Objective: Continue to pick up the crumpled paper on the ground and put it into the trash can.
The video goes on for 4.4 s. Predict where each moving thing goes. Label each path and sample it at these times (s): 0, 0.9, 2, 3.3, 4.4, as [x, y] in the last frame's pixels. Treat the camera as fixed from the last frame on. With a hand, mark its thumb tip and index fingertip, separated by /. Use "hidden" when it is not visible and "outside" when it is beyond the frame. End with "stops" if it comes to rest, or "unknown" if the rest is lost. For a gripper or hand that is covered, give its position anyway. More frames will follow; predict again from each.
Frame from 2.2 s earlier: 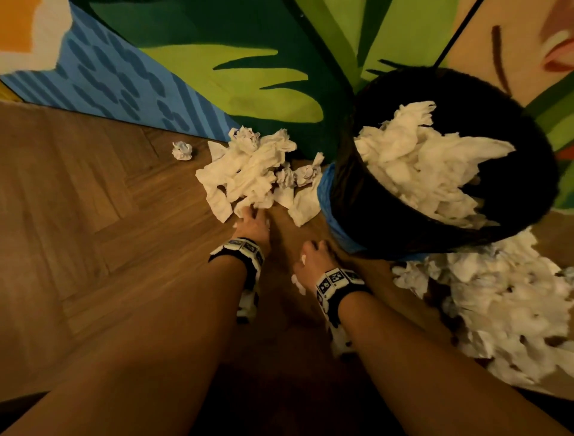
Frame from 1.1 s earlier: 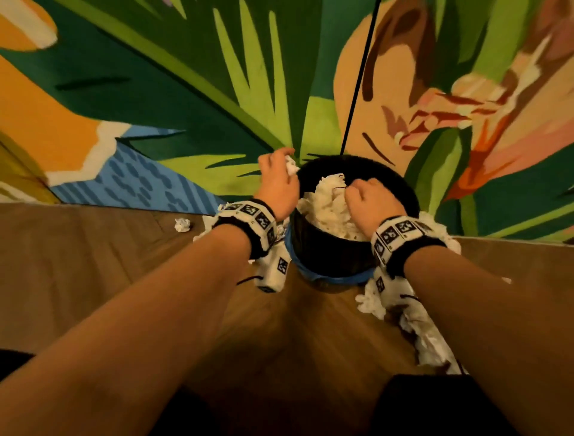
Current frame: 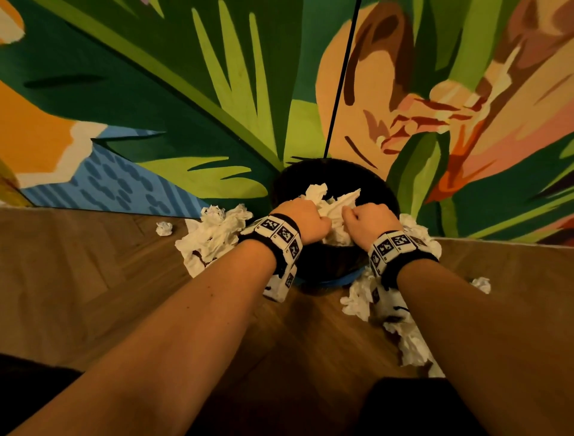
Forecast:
folded white tissue: [261, 257] [261, 257] [264, 266] [268, 303] [345, 193]
crumpled white tissue: hidden hidden [229, 271] [217, 284] [284, 170]
left hand: [322, 219]/[309, 228] [200, 195]/[213, 190] [227, 281]/[230, 276] [215, 274]/[210, 265] [284, 177]/[275, 158]
right hand: [345, 206]/[358, 232] [235, 174]/[246, 189] [272, 288]/[261, 282] [273, 302]/[270, 292] [347, 202]/[336, 182]

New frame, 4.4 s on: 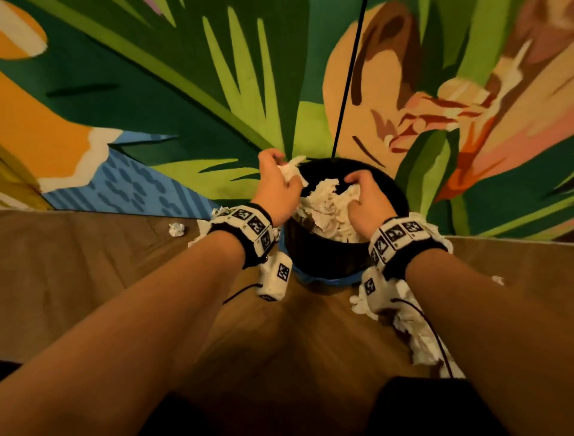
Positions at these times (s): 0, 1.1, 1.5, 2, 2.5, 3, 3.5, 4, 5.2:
crumpled printed paper ball: [254, 238] [254, 238] [254, 238] [254, 238] hidden hidden hidden [260, 265] [238, 205]
small white tissue scrap: [241, 256] [241, 256] [241, 256] [241, 256] [241, 256] [244, 265] [241, 276] [244, 271] hidden
left hand: [292, 178]/[283, 159] [334, 223]/[312, 241] [325, 198]/[335, 193] [222, 183]/[237, 180] [233, 270]/[235, 266] [245, 278]/[245, 260] [231, 274]/[228, 271] [247, 271]/[245, 272] [254, 204]/[252, 196]
right hand: [355, 201]/[344, 182] [355, 218]/[364, 240] [349, 193]/[342, 192] [254, 185]/[248, 185] [247, 270]/[242, 266] [267, 280]/[268, 263] [255, 258]/[255, 229] [259, 270]/[259, 262] [237, 223]/[233, 208]

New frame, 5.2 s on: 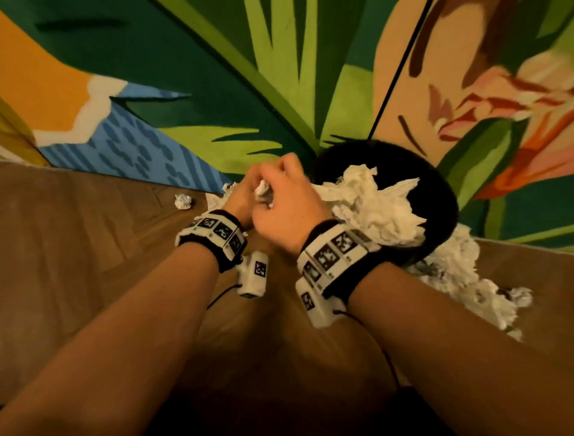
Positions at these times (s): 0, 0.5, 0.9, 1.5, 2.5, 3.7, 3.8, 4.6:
bunch of crumpled paper and tissue: [235, 193] [235, 193] [235, 193] [235, 193] [235, 193] [235, 193] [235, 193] [233, 237]
left hand: [275, 186]/[273, 176] [353, 207]/[342, 198] [357, 206]/[324, 217] [334, 167]/[306, 172] [228, 265]/[224, 241] [227, 255]/[224, 254] [229, 257]/[225, 252] [217, 242]/[223, 239]
right hand: [258, 210]/[255, 192] [373, 224]/[368, 200] [385, 220]/[398, 230] [398, 160]/[398, 180] [267, 233]/[280, 212] [252, 250]/[233, 240] [250, 245]/[235, 238] [262, 226]/[252, 226]

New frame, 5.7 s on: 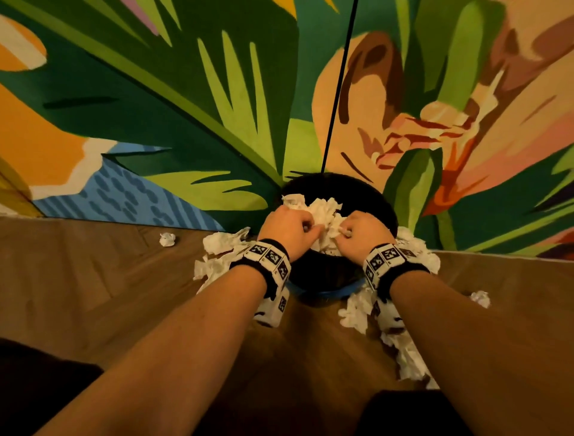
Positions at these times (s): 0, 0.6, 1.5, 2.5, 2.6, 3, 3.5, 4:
long white tissue strip: [212, 270] [212, 270] hidden [237, 298] [236, 302] [219, 298] [235, 282] [239, 326]
left hand: [320, 227]/[311, 232] [316, 232]/[296, 249] [217, 197]/[227, 199] [213, 306]/[215, 301] [215, 311]/[214, 307] [175, 289]/[177, 292] [235, 311]/[240, 284] [226, 312]/[226, 303]
right hand: [339, 234]/[341, 240] [346, 242]/[338, 236] [282, 191]/[270, 182] [246, 304]/[244, 302] [255, 298]/[248, 292] [255, 284]/[255, 289] [249, 271]/[243, 262] [252, 275]/[244, 255]

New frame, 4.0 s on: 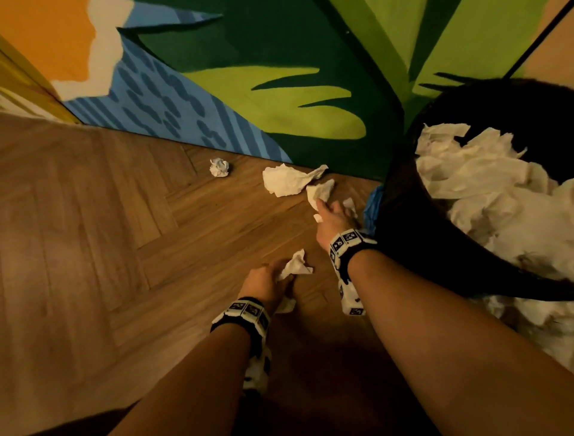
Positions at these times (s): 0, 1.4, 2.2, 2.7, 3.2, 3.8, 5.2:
small crumpled paper ball: [220, 167] [220, 167] [262, 158] hidden hidden hidden hidden
long white tissue strip: [295, 266] [299, 225] [266, 189] [300, 179] [383, 154] hidden hidden
small square white tissue: [320, 193] [321, 211] [319, 219] [320, 214] [457, 23] [568, 190] hidden
wide white tissue: [288, 180] [312, 197] hidden hidden hidden hidden hidden
small crumpled printed paper: hidden [284, 175] [284, 175] [290, 199] [380, 91] [557, 166] hidden
left hand: [292, 274]/[291, 260] [295, 221]/[312, 219] [268, 160]/[257, 155] [293, 205]/[291, 192] [383, 104]/[381, 92] [532, 181]/[524, 137] [487, 213]/[472, 177]
right hand: [325, 229]/[316, 199] [315, 209]/[309, 198] [310, 222]/[312, 209] [301, 204]/[303, 216] [479, 59]/[468, 7] outside [542, 215]/[522, 205]

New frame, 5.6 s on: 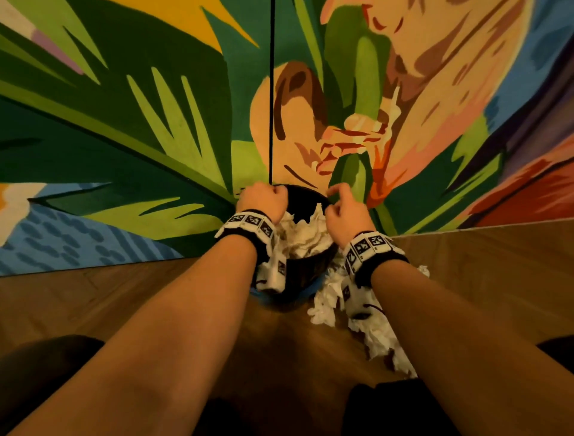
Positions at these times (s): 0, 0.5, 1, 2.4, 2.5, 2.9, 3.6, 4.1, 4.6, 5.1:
crumpled printed paper ball: hidden hidden hidden [367, 297] [366, 298] [366, 297] [311, 185] [272, 221] [281, 236] hidden
large crumpled white tissue: hidden hidden [400, 292] [400, 292] [395, 292] [414, 281] [375, 191] [306, 208] [299, 235] [294, 240]
left hand: [279, 188]/[273, 209] [394, 236]/[382, 257] [362, 305]/[363, 295] [376, 317]/[378, 302] [375, 320]/[379, 299] [377, 303]/[366, 296] [319, 186]/[320, 186] [269, 225]/[272, 207] [281, 244]/[279, 238] [285, 235]/[291, 237]
right hand: [330, 207]/[326, 195] [426, 260]/[420, 253] [391, 333]/[391, 305] [397, 302]/[386, 288] [390, 302]/[382, 290] [399, 277]/[407, 282] [380, 176]/[371, 170] [312, 216]/[302, 197] [305, 231]/[311, 245] [303, 226]/[301, 240]

